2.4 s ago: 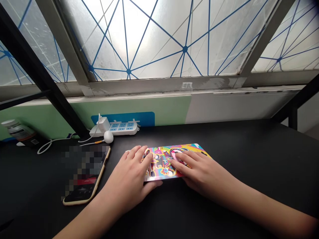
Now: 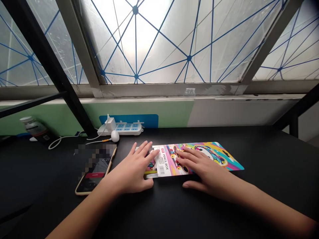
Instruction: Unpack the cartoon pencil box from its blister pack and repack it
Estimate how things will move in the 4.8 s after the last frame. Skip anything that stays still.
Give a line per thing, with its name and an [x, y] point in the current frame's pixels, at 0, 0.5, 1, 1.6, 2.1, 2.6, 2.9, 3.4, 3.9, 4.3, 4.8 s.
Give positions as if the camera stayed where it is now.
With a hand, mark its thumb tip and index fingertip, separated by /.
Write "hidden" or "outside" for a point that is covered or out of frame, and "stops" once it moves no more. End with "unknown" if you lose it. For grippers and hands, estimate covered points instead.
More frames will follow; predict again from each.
green cartoon pencil box: [151, 166] [152, 158] [156, 157] [152, 151] [163, 151] [166, 150] [164, 150] [167, 150] [164, 150] [179, 183] [183, 192]
colorful printed backing card: [194, 159] [192, 157] [216, 159] [241, 160] [181, 191] [178, 183] [178, 208] stops
clear plastic blister tray: [151, 175] [153, 158] [158, 159] [155, 153] [167, 152] stops
left hand: [149, 179]/[161, 152] [164, 170]/[158, 145] [157, 164]/[156, 149] [152, 156]/[151, 145] [161, 156]/[161, 144] [159, 153]/[164, 147] [156, 153]/[155, 145] [156, 154]/[155, 143] [152, 150]/[149, 141] [147, 192]/[160, 188] [144, 210]/[145, 173]
right hand: [185, 186]/[175, 162] [166, 173]/[158, 157] [202, 164]/[186, 157] [223, 157]/[200, 145] [151, 222]/[145, 191] [154, 194]/[156, 195] [175, 152]/[174, 145] [179, 155]/[178, 143] [182, 149]/[183, 143] [220, 191]/[209, 186] [213, 214]/[204, 179]

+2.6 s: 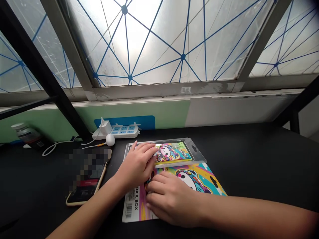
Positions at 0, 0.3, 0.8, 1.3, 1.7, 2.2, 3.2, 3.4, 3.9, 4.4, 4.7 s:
green cartoon pencil box: [161, 153] [160, 153] [163, 153] [159, 153] [174, 190] [180, 199] [181, 199] [180, 199] [173, 191] [172, 191] [169, 190]
colorful printed backing card: [172, 190] [171, 220] stops
left hand: [154, 157]/[159, 150] [151, 157]/[151, 147] [152, 158]/[150, 145] [146, 154]/[144, 144] [139, 201]/[153, 196] [139, 221]/[138, 180] [135, 215]/[138, 184] [136, 212]/[140, 183] [134, 202]/[135, 178] [135, 211]/[132, 183] [133, 208]/[126, 171]
right hand: [148, 202]/[150, 203] [171, 155]/[170, 147] [175, 158]/[174, 145] [178, 151]/[178, 145] [218, 197]/[206, 192] [213, 222]/[202, 184] [234, 227]/[213, 181] [220, 199]/[209, 176] [206, 182]/[197, 166] [194, 175]/[190, 171] [164, 177]/[165, 175]

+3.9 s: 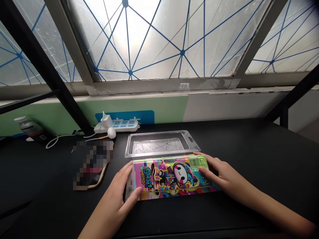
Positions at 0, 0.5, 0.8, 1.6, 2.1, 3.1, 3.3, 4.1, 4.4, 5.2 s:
green cartoon pencil box: [170, 175] [170, 175] [167, 175] [165, 175] [169, 175] [159, 131] [160, 140] [159, 141] [154, 142] [150, 151]
colorful printed backing card: [172, 193] [172, 193] [172, 193] [172, 193] [172, 193] [172, 193] [172, 193] [166, 170] [173, 176] [204, 158]
clear plastic blister tray: [161, 144] [161, 144] [161, 144] [161, 144] [161, 144] [161, 144] [161, 144] [159, 141] [156, 141] [151, 148]
left hand: [137, 185]/[136, 165] [137, 192]/[134, 169] [136, 189]/[129, 159] [125, 184]/[134, 165] [133, 187]/[133, 163] [141, 138]/[132, 123] [140, 146]/[136, 133] [157, 153]/[155, 139] [155, 148]/[151, 141] [149, 147]/[148, 150]
right hand: [199, 168]/[192, 155] [189, 162]/[186, 160] [163, 164]/[164, 163] [172, 177]/[173, 175] [211, 200]/[199, 159] [187, 141]/[184, 128] [185, 145]/[179, 133] [171, 196]/[159, 165] [169, 182]/[166, 168] [193, 142]/[203, 147]

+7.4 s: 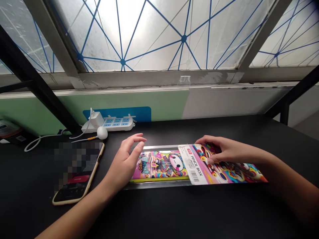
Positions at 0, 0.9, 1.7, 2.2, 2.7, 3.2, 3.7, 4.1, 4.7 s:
green cartoon pencil box: [157, 166] hidden hidden [165, 139] [164, 151] [165, 155] [167, 157] [165, 156] [163, 153]
colorful printed backing card: [220, 164] [168, 165] [173, 166] [171, 154] [169, 165] [169, 171] [167, 174] [164, 139] [165, 144]
clear plastic blister tray: [159, 168] hidden hidden [168, 139] [166, 153] [166, 157] [168, 159] [166, 156] [165, 154]
left hand: [141, 142]/[145, 142] [129, 143]/[132, 136] [134, 145]/[131, 135] [126, 135]/[131, 140] [146, 154]/[150, 151] [148, 171]/[153, 148] [145, 168]/[156, 145] [151, 163]/[147, 134] [146, 161]/[145, 142]
right hand: [205, 160]/[195, 147] [153, 161]/[153, 144] [181, 152]/[186, 151] [190, 148]/[199, 143] [190, 160]/[189, 157] [187, 168]/[171, 153] [185, 171]/[176, 141] [187, 166]/[176, 142] [183, 160]/[186, 139]

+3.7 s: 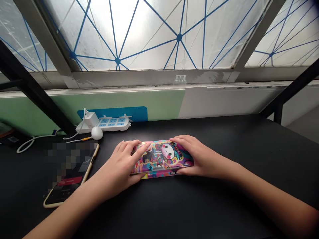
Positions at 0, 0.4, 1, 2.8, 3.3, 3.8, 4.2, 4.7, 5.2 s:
green cartoon pencil box: [160, 157] [158, 156] [156, 153] hidden [142, 159] [141, 157] [142, 158] [144, 155] [140, 155]
colorful printed backing card: [160, 174] [158, 139] [160, 144] [173, 154] [190, 153] [189, 153] [190, 153] [204, 150] [202, 149]
clear plastic blister tray: [161, 159] [159, 158] [151, 156] [114, 148] [132, 160] [136, 160] [133, 161] [135, 159] [131, 158]
left hand: [139, 169]/[149, 145] [145, 163]/[140, 134] [139, 162]/[138, 143] [151, 176]/[150, 146] [154, 178]/[151, 148] [148, 172]/[144, 149] [157, 175]/[147, 146] [148, 168]/[139, 144] [135, 162]/[132, 145]
right hand: [179, 170]/[170, 141] [181, 165]/[169, 142] [176, 160]/[178, 140] [178, 178]/[172, 155] [179, 180]/[167, 156] [176, 185]/[175, 157] [161, 185]/[150, 155] [183, 162]/[174, 153] [186, 157]/[176, 155]

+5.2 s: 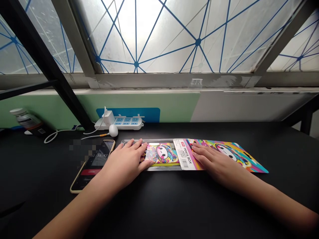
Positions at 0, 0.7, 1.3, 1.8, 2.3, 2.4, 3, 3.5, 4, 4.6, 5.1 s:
green cartoon pencil box: [156, 154] [153, 146] [162, 145] [158, 146] [160, 145] [160, 145] [156, 146] [169, 182] [173, 185] [178, 186] [183, 182]
colorful printed backing card: [217, 155] [233, 152] [173, 177] stops
clear plastic blister tray: [157, 155] [157, 148] [167, 147] [159, 148] [161, 145] [161, 145] [165, 151] stops
left hand: [152, 160]/[147, 145] [148, 152]/[145, 139] [157, 155]/[150, 138] [153, 152]/[152, 139] [152, 151]/[149, 136] [151, 151]/[149, 135] [143, 146]/[144, 134] [139, 195]/[155, 187] [146, 206]/[143, 169] [145, 204]/[130, 159] [151, 200]/[143, 172]
right hand: [202, 161]/[191, 158] [226, 157]/[202, 145] [149, 197]/[144, 186] [170, 147]/[167, 144] [174, 154]/[169, 138] [174, 154]/[169, 138] [176, 151]/[169, 137] [202, 181]/[185, 177] [200, 203]/[194, 169] [210, 156]/[199, 156] [215, 191]/[206, 167]

